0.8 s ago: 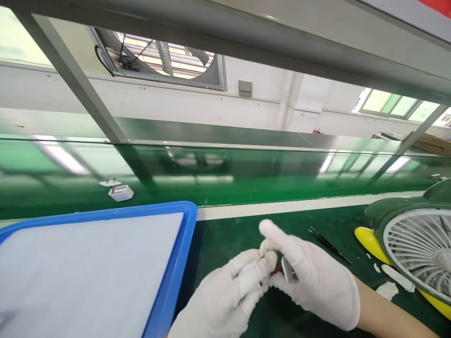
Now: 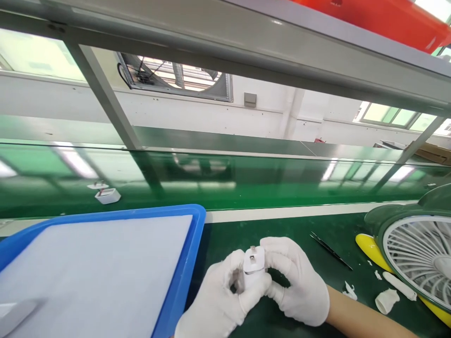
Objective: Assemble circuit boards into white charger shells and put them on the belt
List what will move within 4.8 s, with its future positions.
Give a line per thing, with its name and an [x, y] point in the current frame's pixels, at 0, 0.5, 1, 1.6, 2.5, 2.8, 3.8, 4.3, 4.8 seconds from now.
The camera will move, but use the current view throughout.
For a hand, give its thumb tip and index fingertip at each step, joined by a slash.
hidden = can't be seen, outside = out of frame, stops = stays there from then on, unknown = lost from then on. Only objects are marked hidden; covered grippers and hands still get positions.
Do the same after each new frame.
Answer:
white charger shell: [254, 275] [257, 277] [259, 281] [262, 278] [253, 271] [218, 278] [259, 290] [262, 288] [264, 290]
circuit board with wired plug cap: [254, 259] [270, 274] [274, 268] [269, 275] [266, 265] [267, 273] [271, 296] [274, 294] [275, 295]
left hand: [264, 274]/[246, 286] [261, 280]/[258, 254] [260, 288]/[258, 256] [264, 282]/[256, 254] [265, 259]/[255, 250] [237, 226]/[242, 240] [263, 284]/[259, 244] [263, 283]/[258, 246] [263, 280]/[258, 245]
right hand: [258, 283]/[253, 264] [271, 262]/[261, 251] [264, 282]/[258, 253] [269, 261]/[256, 250] [285, 246]/[264, 226] [270, 239]/[262, 238] [261, 272]/[254, 254] [258, 272]/[251, 257] [263, 272]/[255, 252]

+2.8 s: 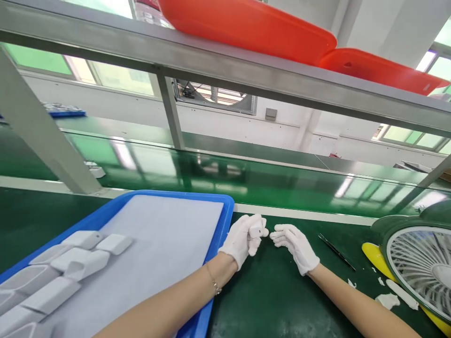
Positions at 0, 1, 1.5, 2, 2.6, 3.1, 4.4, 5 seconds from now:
white charger shell: [256, 230] [277, 251] [279, 251] [280, 251] [283, 243] [263, 230] [281, 195] [269, 191]
circuit board with wired plug cap: [286, 234] [287, 251] [288, 251] [290, 250] [291, 242] hidden [281, 192] [274, 187]
left hand: [260, 211]/[262, 224] [275, 261]/[274, 231] [275, 260]/[273, 232] [276, 258]/[273, 231] [284, 250]/[272, 225] [267, 215]/[265, 229] [140, 173]/[137, 182] unknown
right hand: [283, 228]/[276, 229] [276, 248]/[270, 237] [274, 246]/[268, 238] [278, 246]/[271, 235] [290, 223]/[273, 228] [282, 233]/[275, 242] [281, 189]/[282, 188] [290, 187]/[293, 185]

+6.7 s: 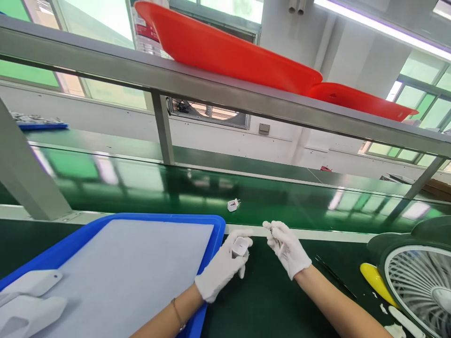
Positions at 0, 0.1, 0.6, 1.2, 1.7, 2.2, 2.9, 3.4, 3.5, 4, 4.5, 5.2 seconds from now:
white charger shell: [240, 247] [236, 243] [248, 253] [247, 259] [247, 264] [249, 265] [246, 258] [243, 252] [250, 260] [251, 262] [243, 264] [252, 267]
circuit board with wired plug cap: [275, 238] [274, 247] [274, 241] [263, 254] [263, 255] [267, 256] [269, 262] [252, 237] [256, 243] [254, 246] [246, 242] [269, 258]
left hand: [250, 256]/[252, 236] [249, 251]/[246, 232] [254, 263]/[257, 246] [257, 264]/[253, 251] [251, 267]/[255, 254] [250, 268]/[255, 251] [252, 267]/[263, 263] [258, 249]/[243, 251] [262, 250]/[244, 255] [265, 249]/[245, 258] [253, 242]/[237, 259] [264, 270]/[253, 248]
right hand: [273, 229]/[272, 227] [265, 243]/[268, 231] [268, 252]/[266, 226] [268, 262]/[255, 237] [271, 261]/[261, 231] [272, 262]/[265, 230] [269, 269]/[261, 231] [270, 251]/[269, 244] [253, 277]/[256, 254] [249, 277]/[253, 258] [247, 276]/[246, 251] [260, 261]/[247, 254]

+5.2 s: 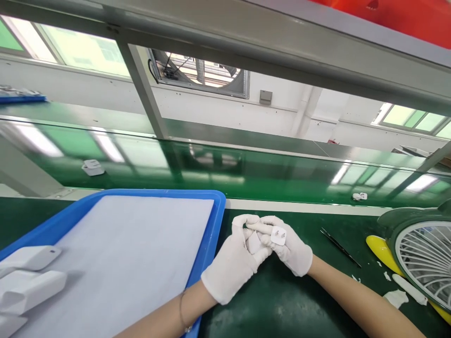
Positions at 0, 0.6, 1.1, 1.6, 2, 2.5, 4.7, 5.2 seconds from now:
white charger shell: [254, 242] [255, 240] [253, 243] [254, 246] [255, 248] [243, 238] [232, 171] [232, 171]
circuit board with wired plug cap: [272, 236] [272, 239] [268, 242] [272, 242] [274, 242] [247, 218] [229, 166] [229, 166]
white charger shell: hidden hidden hidden hidden hidden hidden [170, 222] [243, 238]
circuit board with wired plug cap: [359, 196] [359, 196] [359, 196] [359, 196] [359, 196] [359, 196] [359, 196] [276, 201]
right hand: [263, 238]/[248, 229] [277, 240]/[256, 223] [269, 234]/[268, 255] [281, 251]/[252, 229] [275, 261]/[268, 202] [249, 256]/[249, 225] [281, 180]/[277, 167] [273, 219]/[265, 206]

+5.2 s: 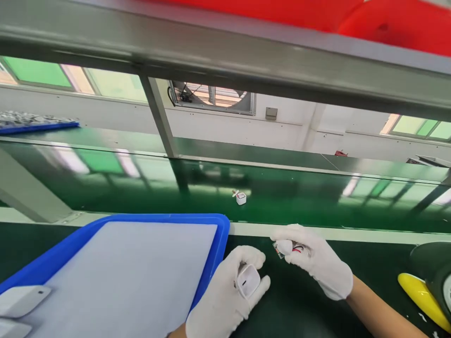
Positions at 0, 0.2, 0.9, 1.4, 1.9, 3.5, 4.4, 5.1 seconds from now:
circuit board with wired plug cap: [288, 248] [274, 264] [263, 276] [261, 277] [268, 278] [273, 263] [265, 276] [266, 275]
left hand: [264, 280]/[258, 271] [269, 282]/[251, 266] [262, 280]/[266, 267] [261, 283]/[264, 281] [261, 283]/[265, 287] unknown
right hand: [283, 258]/[274, 242] [272, 283]/[266, 251] [273, 281]/[260, 250] [269, 284]/[255, 253] [276, 284]/[261, 252] [276, 276]/[268, 236] [275, 278]/[262, 246] [279, 277]/[265, 244]

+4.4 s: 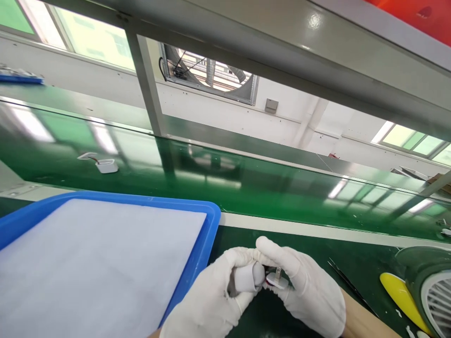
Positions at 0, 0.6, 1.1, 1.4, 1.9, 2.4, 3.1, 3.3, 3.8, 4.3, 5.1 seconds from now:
circuit board with wired plug cap: [266, 274] [265, 273] [265, 272] [266, 271] [270, 275] [266, 285] [247, 263] [245, 260] [237, 255] [247, 255] [253, 253]
left hand: [256, 276]/[261, 269] [257, 278]/[258, 263] [251, 279]/[253, 273] [254, 276]/[252, 273] [253, 279]/[255, 272] [249, 285]/[259, 277] [253, 275]/[244, 278] [265, 275]/[244, 280] [255, 255]/[242, 282] [258, 253]/[248, 285] [270, 270]/[259, 284]
right hand: [271, 274]/[263, 240] [274, 273]/[265, 238] [275, 274]/[270, 236] [274, 273]/[270, 236] [277, 273]/[270, 237] [271, 296]/[260, 262] [277, 270]/[274, 254] [244, 309]/[248, 270] [240, 295]/[231, 268] [240, 297]/[244, 283] [271, 258]/[265, 291]

